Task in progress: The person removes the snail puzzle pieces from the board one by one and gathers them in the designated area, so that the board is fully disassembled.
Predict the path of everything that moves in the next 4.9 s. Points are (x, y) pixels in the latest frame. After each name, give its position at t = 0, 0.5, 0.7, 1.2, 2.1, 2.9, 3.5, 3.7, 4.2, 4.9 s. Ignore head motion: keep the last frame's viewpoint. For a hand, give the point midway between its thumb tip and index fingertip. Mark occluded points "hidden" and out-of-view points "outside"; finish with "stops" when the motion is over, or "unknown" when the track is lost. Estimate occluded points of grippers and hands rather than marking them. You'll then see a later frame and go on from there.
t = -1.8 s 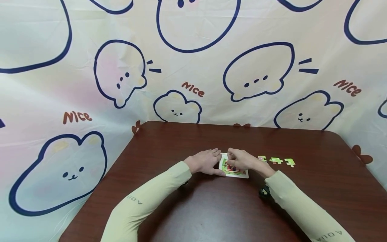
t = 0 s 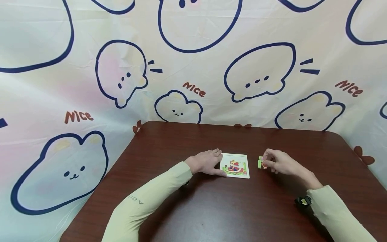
green and red puzzle edge piece: (261, 164) (266, 168) stops
right hand: (260, 162) (264, 166) (264, 166) (264, 168) (245, 158) (234, 163) (231, 165) stops

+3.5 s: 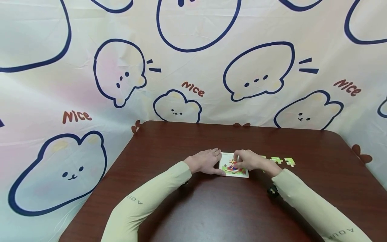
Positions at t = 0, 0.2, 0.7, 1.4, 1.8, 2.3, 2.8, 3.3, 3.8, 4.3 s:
red and yellow puzzle center piece: (233, 163) (233, 163) (233, 163) (233, 163) (233, 162) (233, 163) (235, 163) (245, 158) (260, 158) (272, 162)
right hand: (230, 164) (230, 164) (230, 164) (230, 164) (231, 162) (231, 163) (233, 164) (245, 159) (257, 158) (269, 161)

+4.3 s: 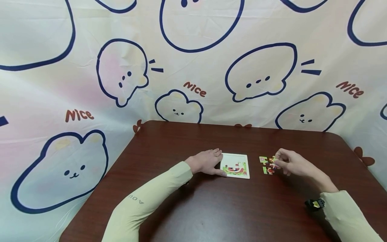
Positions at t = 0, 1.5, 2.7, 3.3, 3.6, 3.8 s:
red and yellow puzzle center piece: (274, 163) (281, 172) stops
right hand: (271, 162) (277, 171) (249, 163) (243, 164) (241, 165) (240, 166)

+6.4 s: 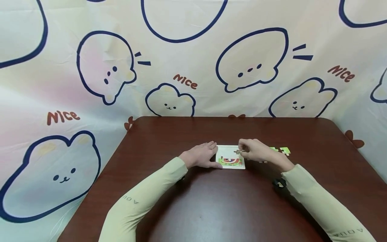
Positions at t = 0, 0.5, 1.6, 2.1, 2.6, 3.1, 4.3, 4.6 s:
pale green puzzle edge piece: (239, 151) (258, 150) (285, 156) (288, 161) (288, 162) (289, 162) (291, 163) (291, 163)
right hand: (237, 153) (254, 152) (279, 156) (283, 160) (284, 161) (284, 161) (272, 157) (260, 154)

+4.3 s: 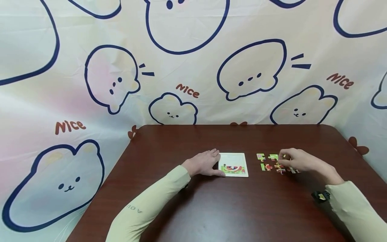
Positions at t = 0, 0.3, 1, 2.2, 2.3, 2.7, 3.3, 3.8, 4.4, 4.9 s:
right hand: (275, 164) (262, 161) (234, 161) (223, 169) (224, 170) (224, 170) (225, 169) (224, 168) stops

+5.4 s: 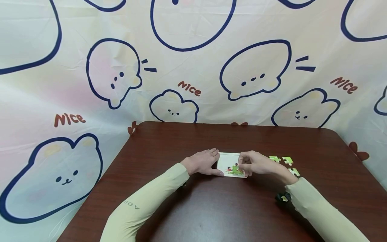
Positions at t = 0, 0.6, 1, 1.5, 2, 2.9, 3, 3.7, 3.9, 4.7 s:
green patterned puzzle corner piece: (236, 170) (252, 172) (258, 173) (265, 177) (267, 179) stops
right hand: (235, 168) (247, 166) (253, 169) (260, 174) (262, 175) (251, 168) (248, 168) (234, 167) (232, 168) (231, 171)

